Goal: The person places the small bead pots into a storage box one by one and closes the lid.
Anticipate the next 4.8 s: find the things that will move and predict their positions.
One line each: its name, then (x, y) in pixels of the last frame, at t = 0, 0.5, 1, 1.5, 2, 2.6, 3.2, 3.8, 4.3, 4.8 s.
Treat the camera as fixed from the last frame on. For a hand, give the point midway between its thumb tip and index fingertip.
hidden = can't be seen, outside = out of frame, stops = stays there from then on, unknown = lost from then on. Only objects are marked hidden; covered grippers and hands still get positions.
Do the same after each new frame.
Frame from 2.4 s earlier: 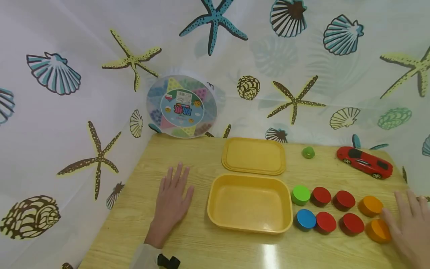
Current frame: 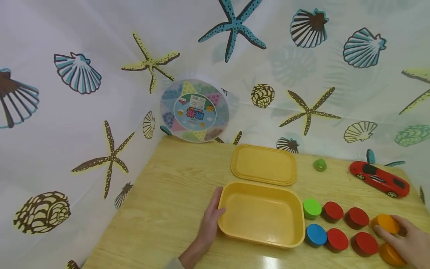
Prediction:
orange bead pot: (386, 225) (377, 208) (316, 201) (260, 209) (248, 203) (240, 199) (235, 198) stops
right hand: (357, 212) (345, 197) (291, 190) (242, 200) (231, 196) (228, 193) (230, 193) (288, 191) (358, 220) unknown

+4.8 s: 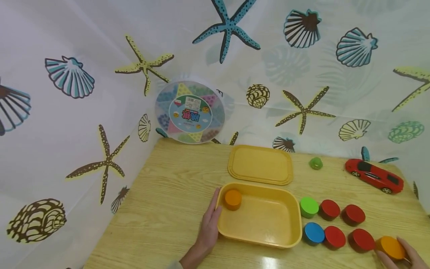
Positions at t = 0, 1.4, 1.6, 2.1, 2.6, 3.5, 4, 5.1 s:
orange bead pot: hidden hidden (386, 231) (335, 204) (276, 202) (230, 218) (228, 221) (227, 221)

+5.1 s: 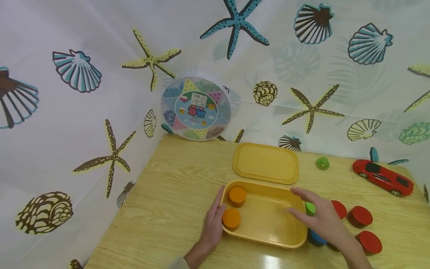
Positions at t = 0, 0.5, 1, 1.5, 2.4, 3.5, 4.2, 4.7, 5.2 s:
red bead pot: (359, 217) (359, 217) (359, 217) (360, 217) (363, 214) (327, 193) (275, 197) (258, 200) (256, 201)
right hand: (271, 192) (329, 193) (338, 204) (336, 204) (338, 202) (303, 184) (256, 190) (240, 195) (239, 196)

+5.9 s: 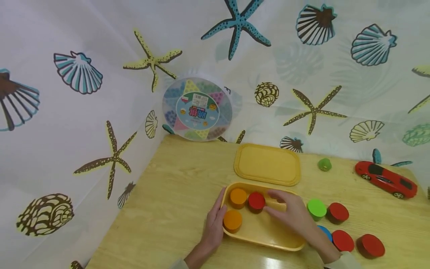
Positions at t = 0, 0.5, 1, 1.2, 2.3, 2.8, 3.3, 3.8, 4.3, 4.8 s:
red bead pot: (370, 246) (370, 246) (370, 246) (370, 246) (372, 246) (373, 242) (359, 219) (302, 213) (265, 221) (254, 223)
right hand: (250, 194) (298, 195) (340, 210) (346, 219) (343, 227) (345, 221) (330, 204) (279, 201) (245, 213) (236, 215)

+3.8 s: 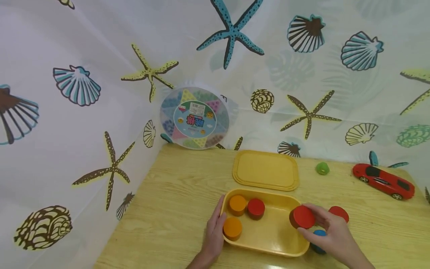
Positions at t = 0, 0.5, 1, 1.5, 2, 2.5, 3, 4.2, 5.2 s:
red bead pot: (302, 217) (266, 227) (255, 230) stops
red bead pot: (339, 214) (339, 214) (339, 214) (339, 214) (339, 214) (339, 214) (339, 214) (341, 215) (340, 204)
right hand: (279, 206) (246, 220) (237, 222) (235, 222) (252, 209) (297, 195) (316, 202) (316, 204) (316, 194)

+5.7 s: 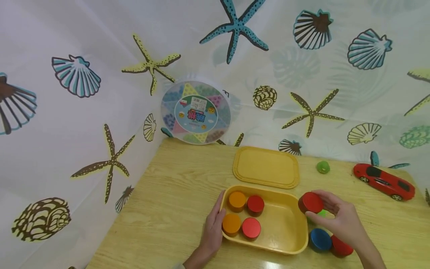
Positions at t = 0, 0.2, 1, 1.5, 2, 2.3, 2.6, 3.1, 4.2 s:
red bead pot: (311, 203) (299, 205) (273, 209) (270, 208) stops
right hand: (288, 193) (276, 196) (255, 202) (252, 201) (252, 200) (269, 197) (289, 202) (320, 223) (317, 228)

